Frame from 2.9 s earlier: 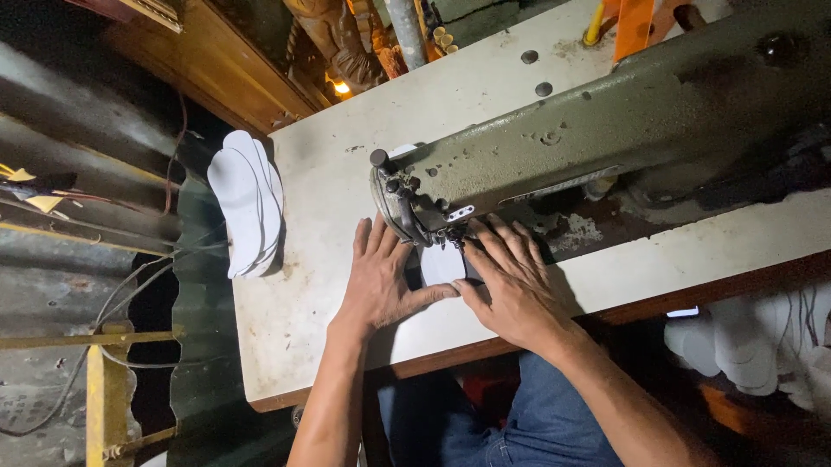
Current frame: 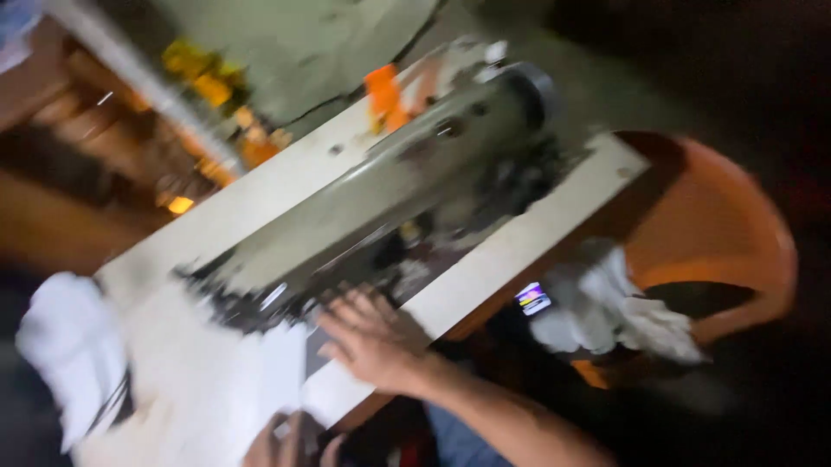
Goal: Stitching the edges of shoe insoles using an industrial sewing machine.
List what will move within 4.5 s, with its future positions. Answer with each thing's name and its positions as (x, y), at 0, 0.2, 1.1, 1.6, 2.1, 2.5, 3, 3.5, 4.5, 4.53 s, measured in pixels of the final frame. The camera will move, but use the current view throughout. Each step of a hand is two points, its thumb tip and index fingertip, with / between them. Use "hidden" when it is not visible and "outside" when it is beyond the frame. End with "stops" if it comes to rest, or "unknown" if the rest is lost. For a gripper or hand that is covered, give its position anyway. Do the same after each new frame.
white insole: (283, 376) (290, 390) (270, 389) (309, 359) (308, 357) (309, 344) (310, 336) (298, 327) (251, 337) (251, 339)
left hand: (353, 434)/(313, 415) (383, 448)/(344, 415) (367, 440)/(333, 405) (349, 434)/(319, 400) (332, 430)/(304, 396) (327, 421)/(299, 389) (317, 406)/(291, 377) (306, 392)/(284, 363) (283, 370)/(264, 344) (282, 369)/(262, 344)
right hand: (325, 346)/(314, 314) (324, 341)/(314, 313) (321, 345)/(311, 316) (420, 412)/(407, 387) (548, 317)/(548, 303) (564, 319)/(581, 295) (579, 306)/(590, 281) (563, 300)/(588, 287) (595, 343)/(603, 344) (594, 352)/(599, 347)

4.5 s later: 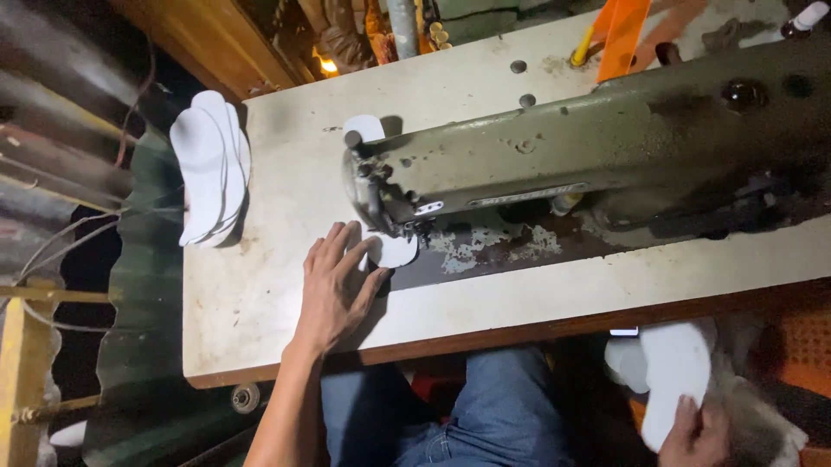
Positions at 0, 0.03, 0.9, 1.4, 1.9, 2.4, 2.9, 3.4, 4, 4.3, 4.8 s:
white insole: (387, 233) (385, 236) (241, 216) stops
white insole: (674, 383) (671, 386) (409, 344) (402, 332) (399, 328) (394, 326) (390, 320) (373, 310) (370, 303) (374, 297) (374, 284)
left hand: (383, 272)/(374, 239) (382, 271)/(373, 238) (375, 318)/(380, 283) (374, 303)/(378, 268) (374, 304)/(378, 267) (378, 303)/(376, 263) (379, 301)/(373, 259) (358, 292)/(371, 255) (361, 297)/(374, 264) (366, 293)/(377, 260) (373, 331)/(374, 283)
right hand: (687, 403)/(692, 407) (682, 411)/(687, 408) (430, 364)/(418, 338) (418, 353)/(408, 326) (414, 349)/(408, 322) (407, 371)/(400, 337) (400, 376)/(394, 340) (364, 368)/(367, 330) (406, 339)/(407, 311) (401, 313)/(406, 281) (400, 311)/(402, 273)

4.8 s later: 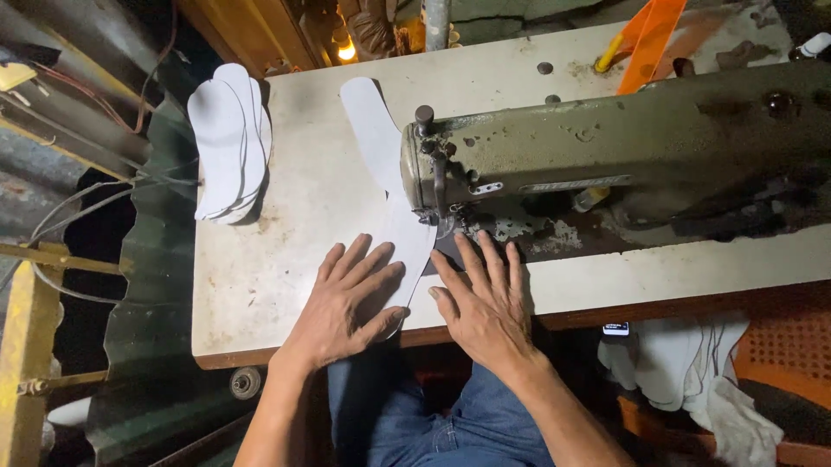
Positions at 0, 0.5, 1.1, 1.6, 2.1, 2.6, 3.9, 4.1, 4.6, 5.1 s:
white insole: (405, 265) (407, 262) (409, 260) (410, 258) (409, 250) (410, 244) (404, 227) (403, 224) (399, 215) (395, 206)
left hand: (403, 311)/(404, 264) (410, 335)/(403, 282) (409, 342)/(406, 298) (425, 336)/(410, 293) (428, 327)/(410, 282) (432, 320)/(412, 277) (431, 298)/(412, 261) (432, 293)/(412, 257) (434, 283)/(411, 247) (433, 274)/(410, 239)
right hand: (432, 292)/(433, 256) (438, 292)/(435, 252) (440, 291)/(436, 252) (445, 287)/(437, 253) stops

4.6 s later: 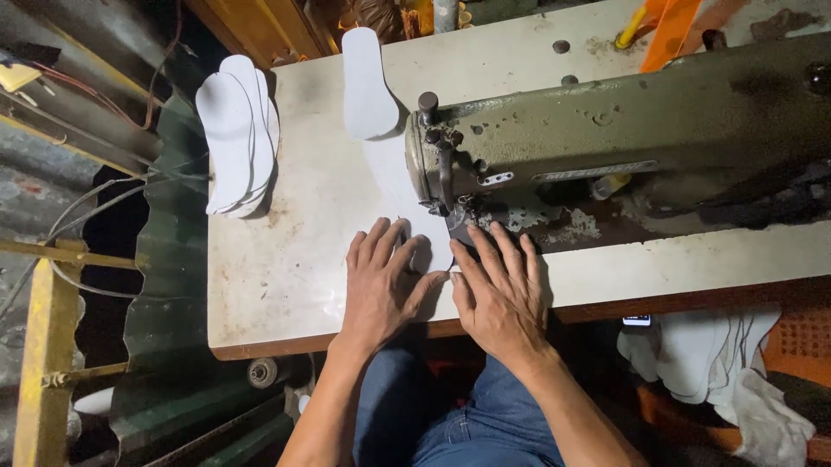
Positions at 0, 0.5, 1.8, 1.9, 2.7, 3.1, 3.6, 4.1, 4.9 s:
white insole: (367, 84) (367, 84) (315, 93) (297, 114) (299, 150) (299, 150) (299, 150) (299, 150) (250, 130)
white insole: (408, 206) (404, 197) (394, 181) (394, 181) (386, 170) (376, 183) (378, 239) (418, 283) (419, 273)
left hand: (444, 276)/(421, 238) (443, 266)/(420, 230) (334, 167)/(342, 134) (315, 185)/(319, 158) (425, 228)/(406, 179) (413, 228)/(394, 188) (409, 284)/(386, 255) (390, 311)/(391, 271) (274, 206)/(252, 172)
right hand: (454, 275)/(451, 245) (453, 275)/(452, 243) (453, 276)/(448, 235) (453, 275)/(448, 235) (455, 276)/(451, 241) (457, 276)/(453, 241) (456, 277)/(452, 242) (438, 295)/(438, 254) (431, 309)/(433, 256)

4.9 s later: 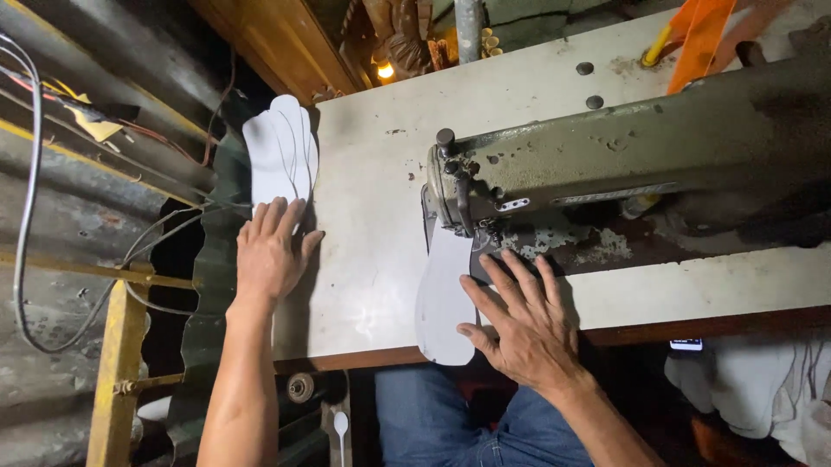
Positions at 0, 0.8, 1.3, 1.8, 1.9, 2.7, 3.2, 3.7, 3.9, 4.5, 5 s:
white insole: (448, 293) (452, 283) (456, 276) (458, 269) (458, 267) (458, 255) (458, 250) (458, 246) (457, 243) (451, 238) (448, 233)
left hand: (314, 231)/(295, 200) (451, 320)/(442, 242) (476, 329)/(447, 253) (479, 319)/(441, 243) (479, 316)/(440, 240) (473, 301)/(437, 225) (473, 291)/(436, 217) (468, 288)/(439, 208) (465, 281)/(439, 201) (461, 270)/(440, 191) (460, 262)/(445, 187)
right hand: (460, 329)/(462, 277) (470, 334)/(465, 285) (475, 319)/(473, 280) (480, 313)/(479, 276) (480, 312)/(480, 275) (464, 319)/(479, 269) (472, 306)/(488, 271) (474, 298)/(487, 263) (473, 297)/(487, 260) (476, 298)/(483, 269) (469, 298)/(483, 262)

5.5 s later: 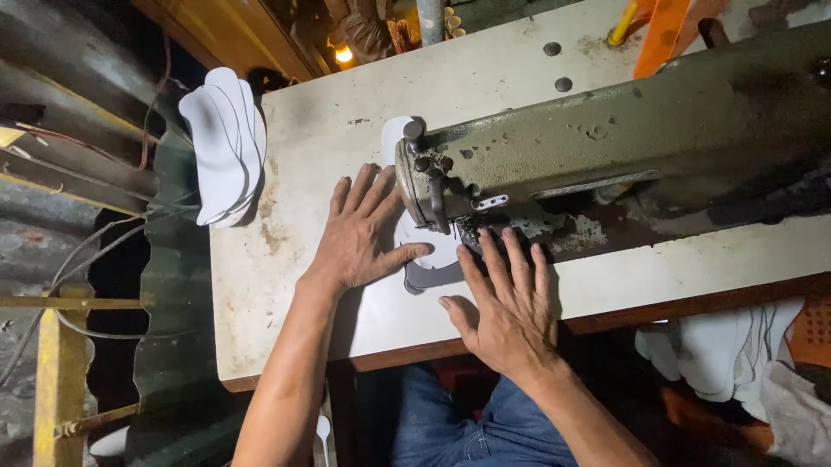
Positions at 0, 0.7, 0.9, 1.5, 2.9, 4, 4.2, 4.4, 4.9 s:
white insole: (413, 223) (399, 190) (395, 191) (377, 232) (440, 291) (441, 275) (441, 270) (441, 265) (440, 258)
left hand: (430, 252)/(409, 179) (422, 238)/(395, 183) (419, 238)/(392, 185) (408, 276)/(369, 234) (462, 380)/(454, 356) (442, 353)/(440, 335) (439, 348)/(438, 330) (442, 343)/(437, 326) (439, 329)/(433, 313)
right hand: (441, 301)/(460, 250) (439, 292)/(461, 240) (437, 292)/(460, 239) (441, 286)/(461, 234) (465, 264)/(464, 229) (466, 263)/(470, 234) (466, 263)/(471, 232) stops

